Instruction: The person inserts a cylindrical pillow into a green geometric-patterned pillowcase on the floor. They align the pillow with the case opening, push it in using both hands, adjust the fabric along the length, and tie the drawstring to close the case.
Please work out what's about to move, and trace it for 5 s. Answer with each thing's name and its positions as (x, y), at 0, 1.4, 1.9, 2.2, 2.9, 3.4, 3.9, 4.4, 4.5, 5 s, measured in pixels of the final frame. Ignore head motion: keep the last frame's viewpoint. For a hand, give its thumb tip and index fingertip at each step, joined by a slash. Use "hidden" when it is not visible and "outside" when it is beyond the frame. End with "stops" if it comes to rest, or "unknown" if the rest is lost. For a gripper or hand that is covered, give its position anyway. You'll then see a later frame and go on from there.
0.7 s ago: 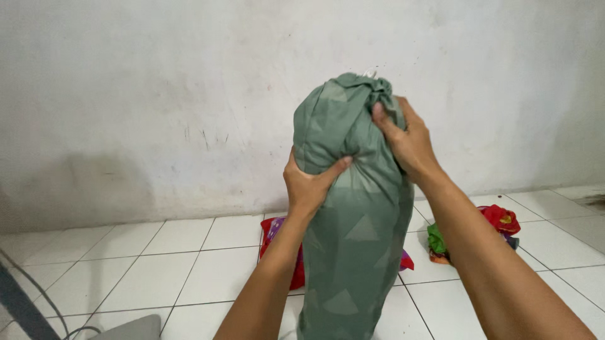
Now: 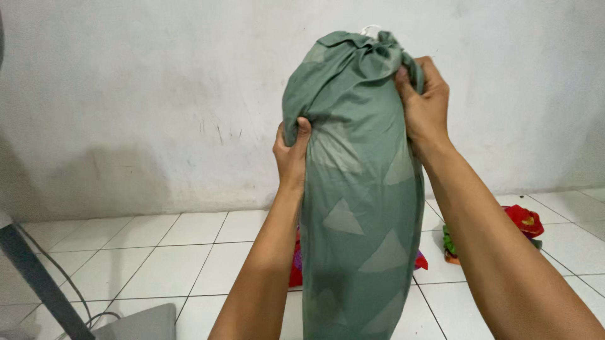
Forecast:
bolster pillow in green patterned case: (359, 236) (366, 254) (367, 251) (355, 222) (361, 210) (367, 253) (376, 277) (370, 293) (370, 296) (362, 304)
left hand: (304, 121)/(304, 119) (328, 204)/(313, 185) (347, 215)/(330, 199) (341, 177)/(333, 166) (386, 175)/(372, 144) (392, 222)/(382, 195) (401, 239)/(393, 226) (411, 252)/(405, 243) (412, 259)/(404, 246) (407, 290)/(403, 275)
right hand: (397, 68)/(398, 80) (385, 190)/(415, 154) (392, 208)/(398, 190) (396, 184)/(403, 168) (373, 231)/(380, 216) (378, 267)/(385, 259) (382, 282)/(404, 285) (405, 285)/(414, 301) (408, 288)/(412, 304) (419, 292)/(413, 309)

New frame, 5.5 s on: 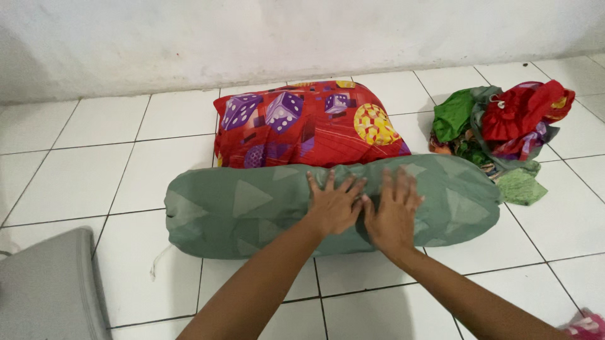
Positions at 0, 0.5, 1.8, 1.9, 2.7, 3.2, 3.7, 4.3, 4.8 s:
bolster pillow in green patterned case: (333, 208) (337, 209) (341, 208) (340, 209) (332, 216) (321, 216) stops
left hand: (361, 203)/(361, 180) (299, 212)/(276, 174) (305, 187)/(294, 167) (293, 187)/(278, 167) (262, 192)/(227, 183) (340, 218)/(335, 196) (346, 238)/(339, 200) (445, 240)/(447, 216) outside
right hand: (366, 202)/(391, 177) (365, 209)/(378, 180) (363, 192)/(368, 170) (379, 192)/(385, 170) (402, 197)/(424, 179) (342, 221)/(346, 196) (349, 231)/(350, 200) (452, 251)/(455, 217) outside

